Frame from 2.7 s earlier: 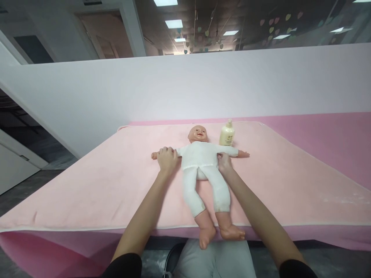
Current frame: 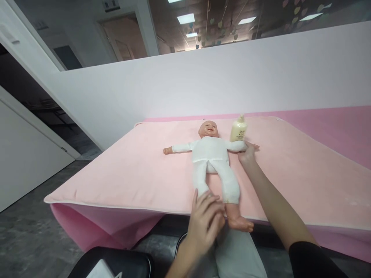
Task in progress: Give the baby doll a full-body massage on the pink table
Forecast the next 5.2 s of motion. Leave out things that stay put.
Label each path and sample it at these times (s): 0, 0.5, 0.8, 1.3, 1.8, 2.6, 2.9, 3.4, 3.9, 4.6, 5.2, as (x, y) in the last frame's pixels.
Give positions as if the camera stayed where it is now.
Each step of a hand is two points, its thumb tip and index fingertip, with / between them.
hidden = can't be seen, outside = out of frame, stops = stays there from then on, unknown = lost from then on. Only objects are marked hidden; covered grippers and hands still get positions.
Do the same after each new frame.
left hand: (215, 211)/(222, 201) (193, 204)/(198, 208) (203, 165)/(209, 162) (192, 179)/(195, 169) (189, 212)/(198, 202) (197, 219)/(205, 195) (194, 172)/(200, 159) (192, 173)/(200, 160) (191, 203)/(209, 190) (202, 199)/(215, 185) (203, 218)/(212, 196)
right hand: (244, 143)/(246, 140) (241, 142)/(243, 141) (221, 148)/(219, 138) (232, 142)/(235, 137) (236, 143)/(238, 140) (238, 145)/(239, 139) (224, 149)/(219, 142) (224, 149)/(221, 144) unknown

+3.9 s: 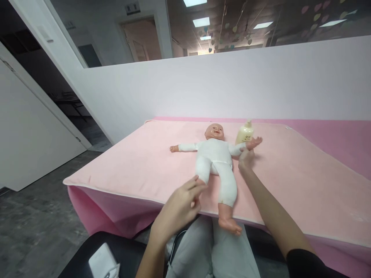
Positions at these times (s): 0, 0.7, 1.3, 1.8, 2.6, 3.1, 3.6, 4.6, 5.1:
left hand: (194, 198)/(212, 188) (204, 196)/(218, 184) (203, 214)/(213, 195) (194, 151)/(197, 151) (197, 145)/(191, 137) (193, 145)/(185, 138) (189, 145)/(181, 143) (201, 150)/(200, 141) (197, 148)/(194, 138)

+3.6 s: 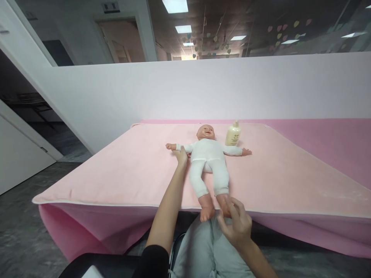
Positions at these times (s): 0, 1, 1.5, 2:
left hand: (182, 147)/(174, 146) (194, 151)/(193, 142) (190, 149)/(187, 140) (184, 146)/(179, 141)
right hand: (224, 204)/(226, 190) (218, 164)/(213, 157) (219, 164)/(216, 157) (228, 200)/(223, 189)

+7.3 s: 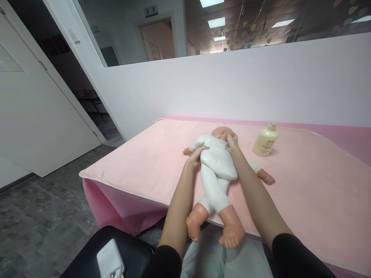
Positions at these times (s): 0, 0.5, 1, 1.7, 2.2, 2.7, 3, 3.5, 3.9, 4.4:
baby doll in white suit: (218, 161) (221, 159) (223, 162) (227, 156) stops

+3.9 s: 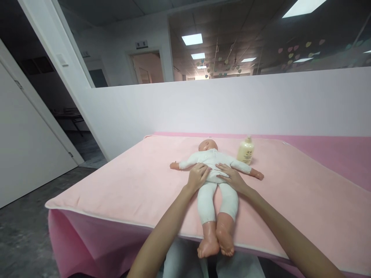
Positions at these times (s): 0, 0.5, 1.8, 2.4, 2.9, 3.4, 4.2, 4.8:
left hand: (210, 169)/(212, 171) (212, 173)/(213, 166) (212, 165)/(212, 161) (212, 167)/(215, 167) (211, 159)/(210, 154) (208, 160)/(209, 157) (203, 162)/(207, 159) (202, 163)/(207, 160)
right hand: (216, 176)/(214, 167) (217, 177)/(213, 170) (218, 167)/(217, 166) (218, 164)/(217, 161) (218, 163)/(217, 162) (217, 160)/(218, 157) (227, 166)/(222, 163) (227, 166)/(222, 164)

